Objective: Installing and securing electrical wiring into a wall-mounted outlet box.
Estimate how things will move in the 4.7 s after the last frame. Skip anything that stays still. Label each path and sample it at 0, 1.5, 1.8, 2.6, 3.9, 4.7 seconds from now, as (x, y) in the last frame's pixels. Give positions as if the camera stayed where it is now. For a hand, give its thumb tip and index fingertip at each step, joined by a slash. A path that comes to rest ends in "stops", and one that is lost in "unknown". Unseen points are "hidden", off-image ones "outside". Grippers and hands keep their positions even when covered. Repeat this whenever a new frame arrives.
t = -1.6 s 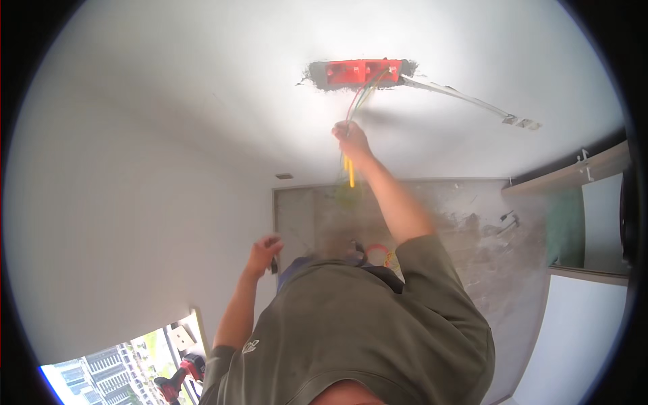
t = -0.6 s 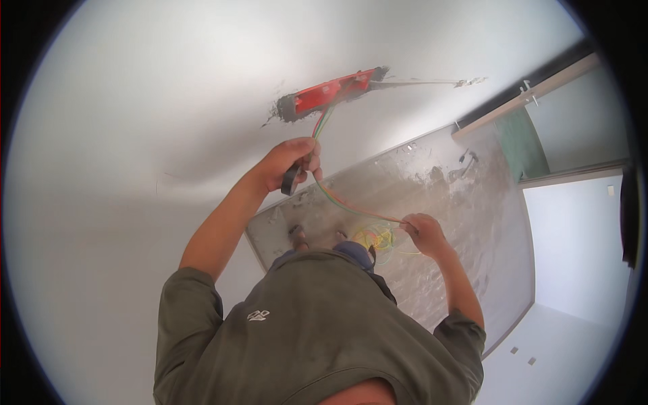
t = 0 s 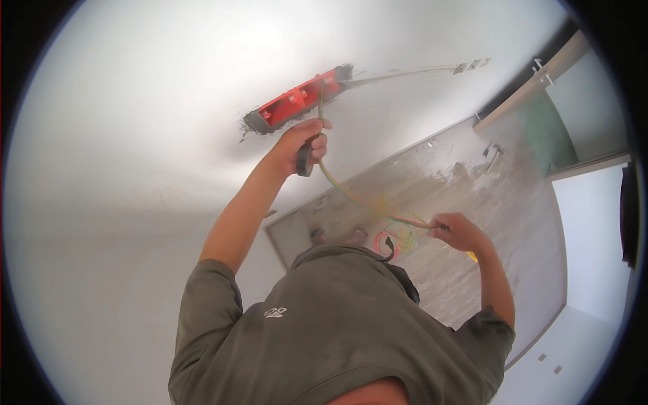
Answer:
yellow-handled wire strippers: (466, 249) (400, 153) (396, 159) (373, 172) (400, 206) (380, 195)
black electrical tape roll: (305, 160) (314, 165) (325, 160) (323, 158) (333, 160) (332, 159)
bundle of red, green and yellow wires: (326, 172) (336, 129) (338, 122) (333, 125) (337, 125) (339, 124)
left hand: (320, 124)/(327, 128) (339, 135)/(344, 143) (347, 126)/(354, 133) (343, 120)/(348, 130) (344, 119)/(350, 127) (340, 114)/(348, 122)
right hand: (435, 230)/(439, 229) (370, 123)/(370, 132) (352, 119)/(357, 125) (362, 144)/(349, 146) (405, 168)/(399, 159) (382, 200)/(364, 181)

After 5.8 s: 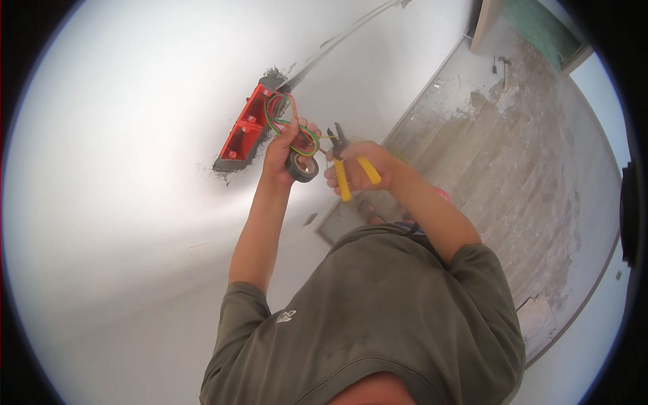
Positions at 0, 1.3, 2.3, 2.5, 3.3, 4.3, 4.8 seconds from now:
yellow-handled wire strippers: (344, 156) (347, 170) (344, 149) (349, 150) (338, 138) (351, 146) (378, 141)
black electrical tape roll: (303, 166) (311, 149) (309, 149) (308, 146) (308, 136) (303, 141) (294, 163)
bundle of red, green and yellow wires: (295, 130) (299, 117) (299, 116) (296, 113) (297, 107) (293, 111) (286, 125)
left hand: (291, 119)/(303, 124) (293, 105)/(304, 104) (289, 102)/(306, 103) (287, 100)/(302, 98) (286, 95)/(301, 90) (283, 99)/(293, 96) (282, 113)/(297, 114)
right hand: (343, 151)/(327, 159) (344, 177)/(330, 169) (337, 156)/(336, 154) (343, 161)/(339, 156) (330, 145)/(319, 136) (344, 155)/(345, 151) (358, 135)/(343, 143)

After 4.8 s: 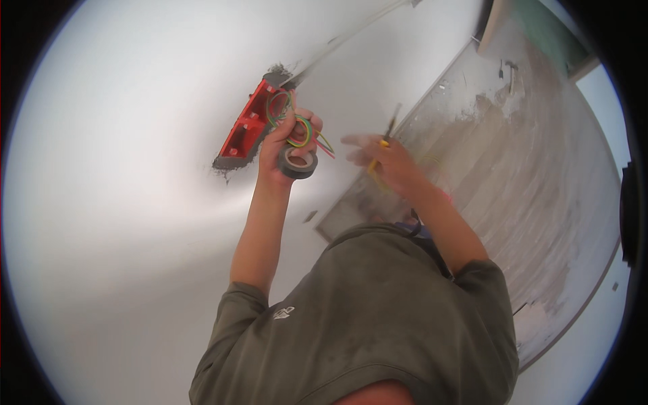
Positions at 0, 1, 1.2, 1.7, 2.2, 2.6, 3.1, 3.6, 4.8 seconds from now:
yellow-handled wire strippers: (385, 144) (446, 169) (432, 167) (441, 105) (374, 163) (318, 219) (307, 293) (338, 268) (354, 272)
black electrical tape roll: (298, 163) hidden hidden (339, 233) hidden hidden hidden (306, 299) (316, 274)
bundle of red, green and yellow wires: (292, 124) (318, 138) (305, 148) (314, 163) (290, 195) (273, 226) (251, 258) (276, 249) (288, 210)
left hand: (287, 111)/(303, 112) (358, 210)/(367, 196) (390, 208)/(398, 186) (369, 185)/(376, 195) (333, 223)/(338, 220) (306, 269)/(309, 264) (299, 291)/(296, 285) (261, 271)/(273, 269) (281, 232)/(290, 228)
right hand: (365, 137)/(349, 144) (431, 186)/(426, 184) (424, 191)/(420, 185) (422, 121)/(406, 116) (330, 201)/(314, 188) (302, 260)/(290, 257) (299, 302)/(288, 298) (316, 288)/(310, 284) (322, 277)/(309, 276)

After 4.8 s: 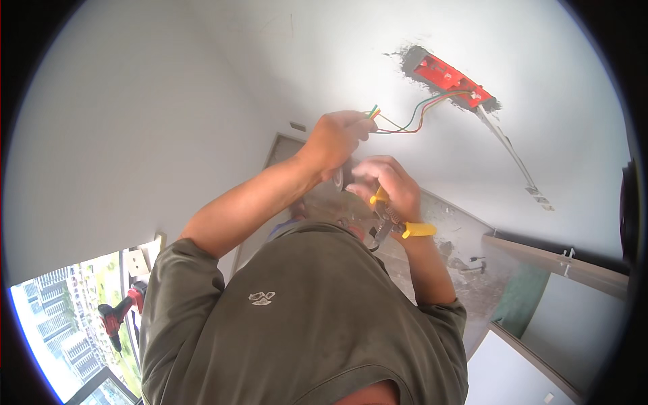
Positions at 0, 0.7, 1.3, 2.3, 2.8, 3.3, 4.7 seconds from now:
yellow-handled wire strippers: (391, 219) (380, 229) (424, 218) (424, 197) (430, 192) (416, 229) (397, 220)
black electrical tape roll: (344, 176) (347, 174) (392, 167) (393, 152) (397, 157) (382, 187) (367, 195)
bundle of red, green and yellow wires: (397, 128) (397, 126) (400, 127) (378, 129) (377, 118) (375, 127) (381, 129)
left hand: (369, 124)/(371, 131) (365, 120)/(369, 129) (364, 121)/(364, 131) (376, 167)/(372, 168) (381, 173)/(381, 168) (366, 166)/(370, 158) (362, 182)/(366, 178)
right hand: (354, 186)/(362, 175) (350, 193)/(361, 186) (383, 185)/(382, 175) (387, 164)/(396, 159) (404, 161)/(400, 139) (392, 200)/(390, 184) (362, 210)/(357, 197)

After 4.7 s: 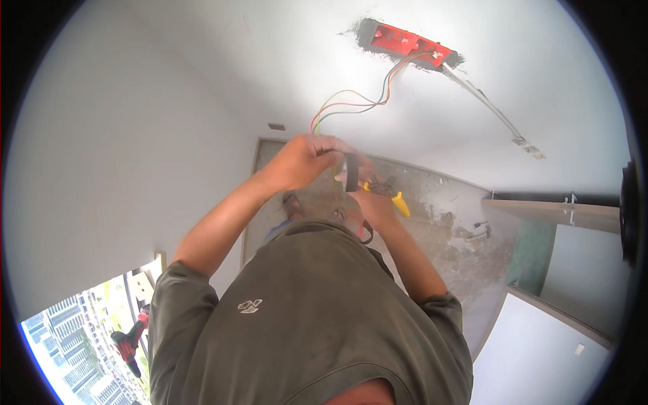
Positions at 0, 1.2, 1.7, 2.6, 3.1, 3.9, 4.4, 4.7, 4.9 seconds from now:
yellow-handled wire strippers: (385, 190) (394, 156) (420, 144) (495, 197) (484, 150) (460, 99) (450, 85) (463, 85) (446, 78)
black electrical tape roll: (350, 172) (359, 145) (386, 137) (485, 187) (456, 146) (438, 93) (429, 82) (435, 85) (417, 81)
bundle of red, green and yellow wires: (349, 103) (375, 98) (405, 94) (449, 87) (447, 105) (401, 99) (393, 95) (394, 96) (387, 93)
left hand: (341, 158)/(345, 154) (352, 136)/(352, 133) (362, 111)/(364, 115) (363, 73)/(390, 64) (427, 71)/(439, 79) (390, 51)/(387, 43) (394, 50)/(391, 41) stops
right hand: (348, 187)/(341, 175) (364, 138)/(355, 160) (399, 128)/(397, 148) (489, 186)/(487, 178) (455, 133)/(453, 105) (441, 93)/(443, 97) (434, 82)/(437, 87) (438, 81)/(441, 83) (422, 79)/(428, 80)

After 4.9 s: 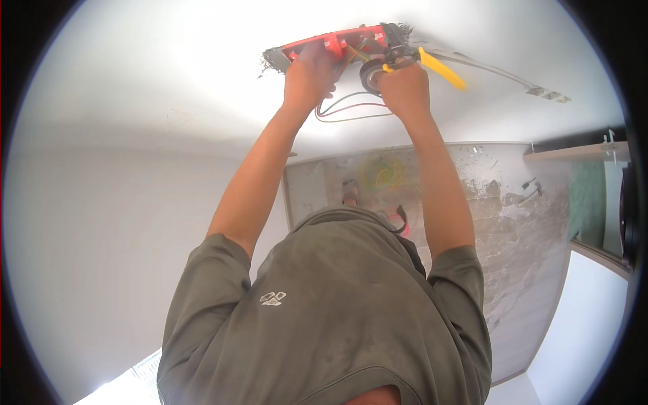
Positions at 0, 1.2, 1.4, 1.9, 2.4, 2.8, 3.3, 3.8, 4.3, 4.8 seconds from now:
yellow-handled wire strippers: (407, 56) (425, 119) (437, 109) (431, 91) (431, 82) (438, 95) (437, 76) (435, 93) (393, 136) (387, 119)
black electrical tape roll: (375, 76) (411, 122) (401, 117) (392, 91) (396, 74) (397, 79) (402, 71) (398, 89) (388, 109) (380, 102)
bundle of red, green and yellow wires: (346, 107) (380, 79) (372, 72) (362, 57) (355, 56) (359, 59) (364, 58) (359, 78) (356, 73) (351, 69)
left hand: (330, 57)/(328, 46) (305, 86)/(301, 92) (280, 123)/(281, 136) (310, 117)/(316, 121) (321, 102)/(330, 102) (354, 76)/(360, 79) (326, 87)/(316, 73) (353, 72)/(362, 77) (349, 66)/(358, 71) (301, 82)/(313, 90)
right hand: (378, 72)/(388, 68) (404, 106)/(390, 106) (397, 110)/(388, 99) (390, 87)/(383, 77) (394, 67)/(391, 57) (397, 66)/(393, 49) (405, 66)/(398, 51) (398, 82)/(402, 65) (393, 101)/(381, 79) (387, 94)/(381, 80)

